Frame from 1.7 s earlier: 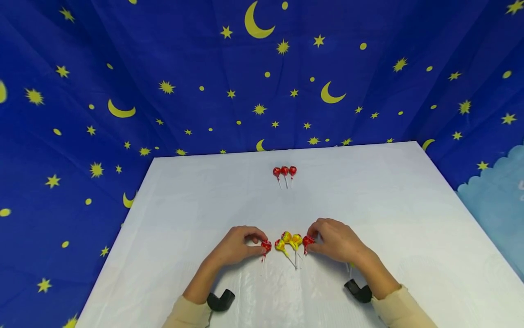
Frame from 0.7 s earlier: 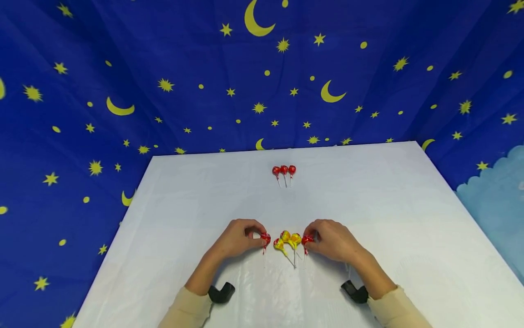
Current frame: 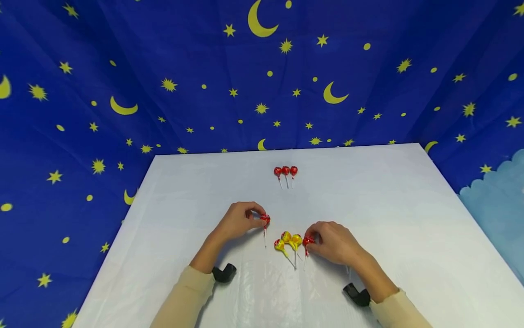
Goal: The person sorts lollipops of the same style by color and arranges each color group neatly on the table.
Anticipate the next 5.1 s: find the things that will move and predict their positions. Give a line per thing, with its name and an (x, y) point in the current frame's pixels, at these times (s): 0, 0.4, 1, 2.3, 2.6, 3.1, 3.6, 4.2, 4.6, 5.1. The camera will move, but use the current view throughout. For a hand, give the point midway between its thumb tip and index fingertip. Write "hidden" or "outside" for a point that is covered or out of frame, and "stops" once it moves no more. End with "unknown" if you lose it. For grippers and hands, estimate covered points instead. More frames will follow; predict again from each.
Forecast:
red lollipop: (265, 220) (264, 209) (267, 198) (270, 178) (270, 176) stops
left hand: (263, 220) (263, 207) (266, 195) (269, 175) (268, 172) (267, 169) (264, 169) (266, 174) (271, 189) (275, 204)

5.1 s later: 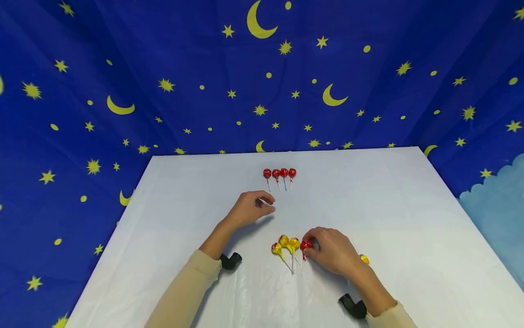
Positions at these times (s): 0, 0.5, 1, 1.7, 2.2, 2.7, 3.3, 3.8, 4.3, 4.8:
red lollipop: (305, 247) (305, 247) (306, 247) (305, 247) (305, 247) (305, 247) (308, 238) (309, 206) (304, 191) (303, 181)
left hand: (272, 207) (272, 228) (275, 238) (275, 250) stops
right hand: (302, 248) (302, 248) (303, 248) (303, 248) (302, 247) (302, 248) (305, 239) (305, 206) (302, 189) (301, 180)

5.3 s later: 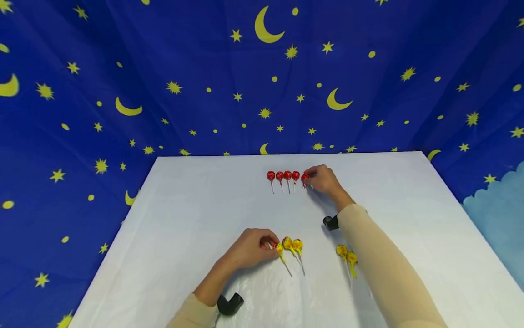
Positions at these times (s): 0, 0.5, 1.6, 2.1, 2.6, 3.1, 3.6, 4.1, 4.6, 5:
right hand: (302, 177) (302, 176) (303, 176) (303, 184) (306, 199) (317, 218) (326, 230) (332, 240) (334, 245) (335, 248)

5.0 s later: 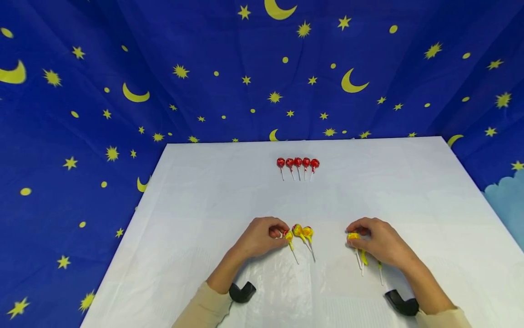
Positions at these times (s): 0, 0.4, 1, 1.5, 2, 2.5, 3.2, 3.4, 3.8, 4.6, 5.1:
yellow lollipop: (288, 237) (289, 237) (290, 227) (293, 205) (295, 196) (300, 190) (300, 186) stops
left hand: (286, 237) (287, 237) (288, 227) (292, 205) (294, 193) (299, 187) (300, 183) (299, 182) (297, 181) (293, 201) (300, 225)

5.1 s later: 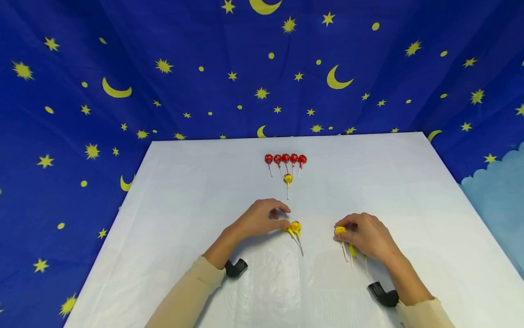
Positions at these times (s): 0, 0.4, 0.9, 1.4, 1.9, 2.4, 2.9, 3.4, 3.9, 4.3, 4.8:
yellow lollipop: (340, 231) (340, 231) (339, 231) (327, 217) (320, 204) (309, 193) (304, 187) (299, 181) stops
left hand: (288, 220) (287, 226) (284, 226) stops
right hand: (334, 233) (334, 232) (333, 231) (324, 218) (316, 205) (305, 194) (300, 188) (295, 183) (293, 180) (293, 179) (296, 175)

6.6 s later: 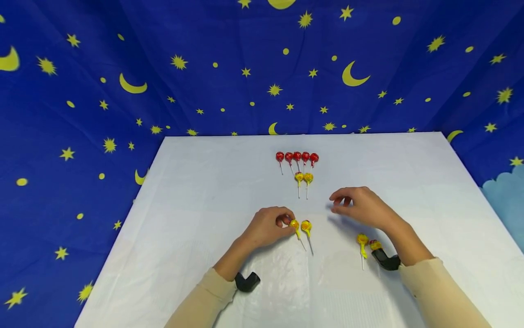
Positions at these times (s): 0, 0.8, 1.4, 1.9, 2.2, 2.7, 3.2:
yellow lollipop: (295, 225) (295, 225) (295, 224) (294, 223) (293, 220) (290, 198) (290, 185)
left hand: (293, 226) (293, 226) (293, 225) (293, 223) (291, 220) (288, 198) (288, 183)
right hand: (329, 207) (358, 233) (358, 240) stops

